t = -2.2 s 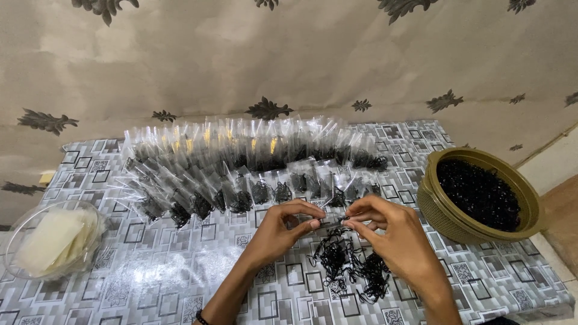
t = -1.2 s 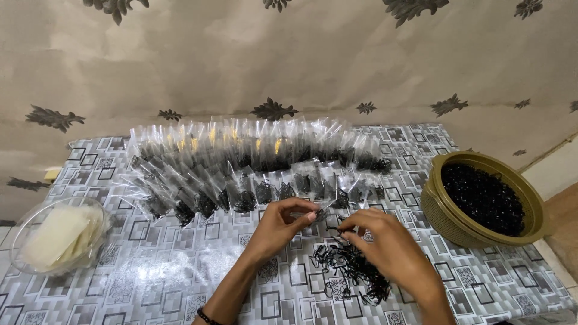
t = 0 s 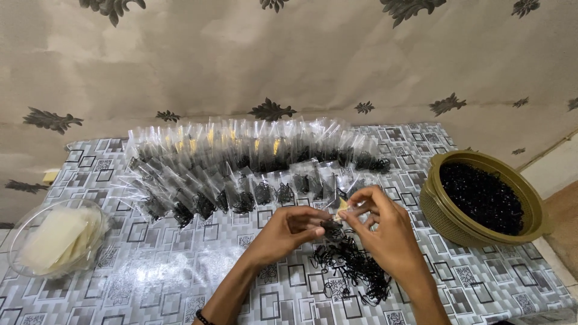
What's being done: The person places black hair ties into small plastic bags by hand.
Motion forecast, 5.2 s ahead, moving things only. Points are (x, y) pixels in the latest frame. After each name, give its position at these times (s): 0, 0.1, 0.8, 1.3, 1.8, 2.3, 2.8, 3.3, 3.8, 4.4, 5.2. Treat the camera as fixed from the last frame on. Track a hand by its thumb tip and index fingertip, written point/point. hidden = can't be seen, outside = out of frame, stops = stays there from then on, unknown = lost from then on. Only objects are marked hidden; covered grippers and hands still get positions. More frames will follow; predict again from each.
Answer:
small clear plastic bag: (329, 226) (327, 224) (322, 227) (322, 225) (322, 224) (318, 206) (393, 176) (393, 173) (385, 173) (383, 170) (389, 172)
left hand: (321, 232)/(330, 219) (320, 229)/(327, 216) (322, 233)/(328, 216) (320, 232)/(327, 216) (321, 230)/(325, 218) (316, 218)/(316, 205) (326, 232)/(327, 212) (326, 231)/(328, 218) (324, 234)/(328, 221) (333, 240)/(338, 218) (50, 250)/(37, 230)
right hand: (347, 217)/(351, 204) (342, 215)/(346, 208) (339, 211)/(321, 220) (340, 211)/(322, 207) (339, 211)/(320, 198) (329, 213)/(344, 187) (393, 173)/(394, 171) (390, 178)/(399, 170) (385, 179)/(391, 161) (380, 177)/(391, 162) (397, 170)/(395, 164)

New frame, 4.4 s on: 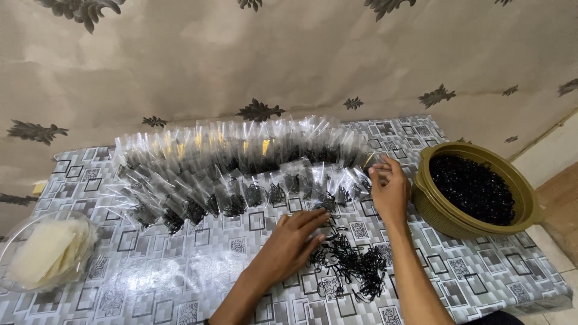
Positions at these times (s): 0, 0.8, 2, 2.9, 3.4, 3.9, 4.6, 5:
small clear plastic bag: hidden hidden (273, 210) (293, 204) (299, 205) (294, 205) (293, 214) (292, 214)
left hand: (325, 238)/(330, 216) (40, 262)/(26, 243) (267, 213)/(261, 192) (293, 214)/(291, 194) (291, 212)/(294, 202) (285, 208)/(288, 194) (292, 214)/(299, 205) (300, 219)/(303, 210)
right hand: (372, 172)/(382, 156) (388, 164)/(385, 158) (333, 189)/(325, 195) (309, 199)/(305, 203) (314, 194)/(310, 208) (299, 216)/(294, 211) (293, 230)/(287, 217) (302, 228)/(297, 228)

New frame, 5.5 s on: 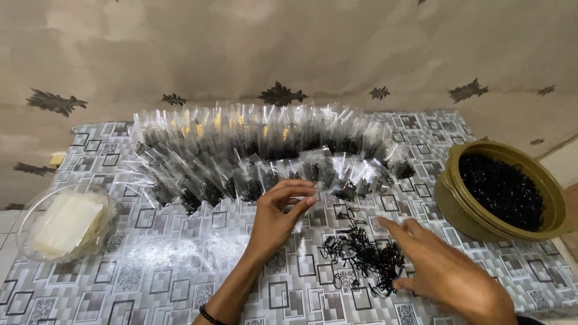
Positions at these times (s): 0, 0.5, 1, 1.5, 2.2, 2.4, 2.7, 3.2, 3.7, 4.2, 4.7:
small clear plastic bag: (308, 194) (317, 203) (329, 217) (337, 225) (333, 218) (327, 213) (332, 216) (320, 209) (319, 212) (334, 222) (334, 225)
small bunch of black hair ties: hidden hidden hidden hidden hidden hidden hidden hidden (341, 244) (353, 222) (348, 227)
left hand: (314, 200)/(316, 193) (320, 210)/(322, 200) (327, 225)/(332, 212) (336, 234)/(342, 220) (328, 222)/(337, 214) (323, 216)/(333, 209) (323, 221)/(334, 214) (317, 205)/(327, 201) (322, 215)/(326, 206) (330, 230)/(338, 220) (333, 229)/(338, 218)
right hand: (396, 290)/(380, 215) (368, 274)/(357, 231) (367, 235)/(359, 220) (359, 236)/(357, 222) (365, 233)/(358, 223) (366, 235)/(358, 226) (356, 233)/(349, 217) (333, 254)/(329, 218) (348, 256)/(339, 242) (359, 234)/(356, 212) (358, 234)/(359, 214)

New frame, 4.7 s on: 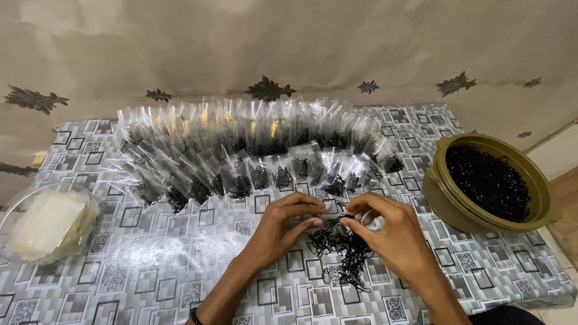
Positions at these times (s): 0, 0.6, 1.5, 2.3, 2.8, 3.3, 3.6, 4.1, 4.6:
small clear plastic bag: (322, 219) (316, 213) (325, 219) (301, 205) (126, 232) (140, 200) (141, 197) (147, 201) (147, 201)
small bunch of black hair ties: (337, 221) (316, 215) hidden hidden hidden hidden hidden hidden hidden
left hand: (322, 223)/(327, 212) (312, 206)/(322, 205) (319, 223)/(327, 210) (294, 207)/(300, 195) (123, 237)/(119, 229) (145, 212)/(140, 214) (155, 209)/(143, 223) (45, 246)/(47, 231) (70, 231)/(38, 228)
right hand: (347, 228)/(348, 208) (345, 241)/(347, 217) (347, 206)/(331, 216) (376, 188)/(355, 185) (369, 192)/(348, 191) (371, 189)/(348, 191) (370, 189)/(348, 190) (334, 260)/(324, 211) (357, 267)/(344, 214)

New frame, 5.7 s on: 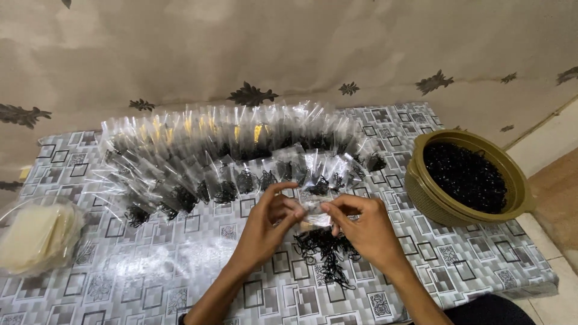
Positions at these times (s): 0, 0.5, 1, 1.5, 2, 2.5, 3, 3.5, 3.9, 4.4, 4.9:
small clear plastic bag: (313, 213) (305, 221) (309, 214) (309, 222) (301, 206) (303, 213) (298, 214) (264, 182) (273, 189) (277, 190) (284, 192)
left hand: (302, 214)/(298, 186) (310, 231)/(310, 202) (300, 216)/(304, 191) (310, 231)/(311, 197) (296, 209)/(302, 192) (305, 223)/(309, 188) (299, 215)/(305, 202) (259, 187)/(263, 180) (272, 190)/(276, 184) (277, 193)/(282, 186) (284, 198)/(289, 188)
right hand: (326, 214)/(322, 212) (318, 214)/(316, 214) (328, 213)/(323, 209) (318, 212)/(317, 216) (304, 219)/(308, 205) (299, 236)/(293, 213) (292, 241)/(289, 210) (322, 199)/(315, 192) (287, 243)/(285, 217) (304, 241)/(301, 213) (327, 260)/(309, 236)

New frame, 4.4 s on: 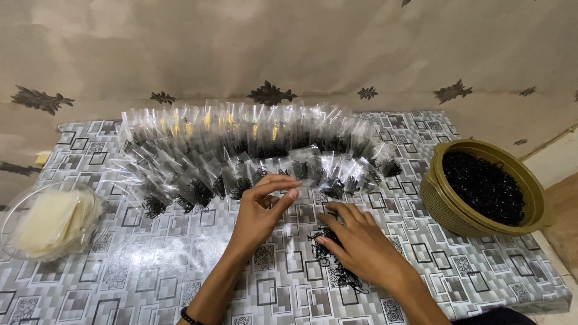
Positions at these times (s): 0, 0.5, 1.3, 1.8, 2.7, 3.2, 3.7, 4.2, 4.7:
small clear plastic bag: (296, 189) (302, 192) (322, 214) (325, 213) (322, 210) (321, 211) (312, 210) (311, 211) (324, 221)
small bunch of black hair ties: hidden (326, 236) (343, 219) (336, 215) (327, 212) hidden hidden hidden hidden
small bunch of black hair ties: hidden hidden hidden hidden hidden hidden hidden (341, 247) (341, 218)
left hand: (297, 192)/(301, 185) (303, 198)/(307, 187) (319, 218)/(325, 209) (319, 217)/(324, 208) (314, 213)/(321, 205) (315, 213)/(322, 206) (311, 210)/(320, 206) (310, 205)/(317, 202) (320, 223)/(326, 217)
right hand: (319, 242)/(316, 213) (340, 262)/(323, 237) (344, 232)/(345, 212) (342, 227)/(346, 208) (341, 224)/(335, 209) (338, 222)/(333, 198) (351, 210)/(344, 200) (345, 257)/(338, 248) (347, 224)/(342, 206)

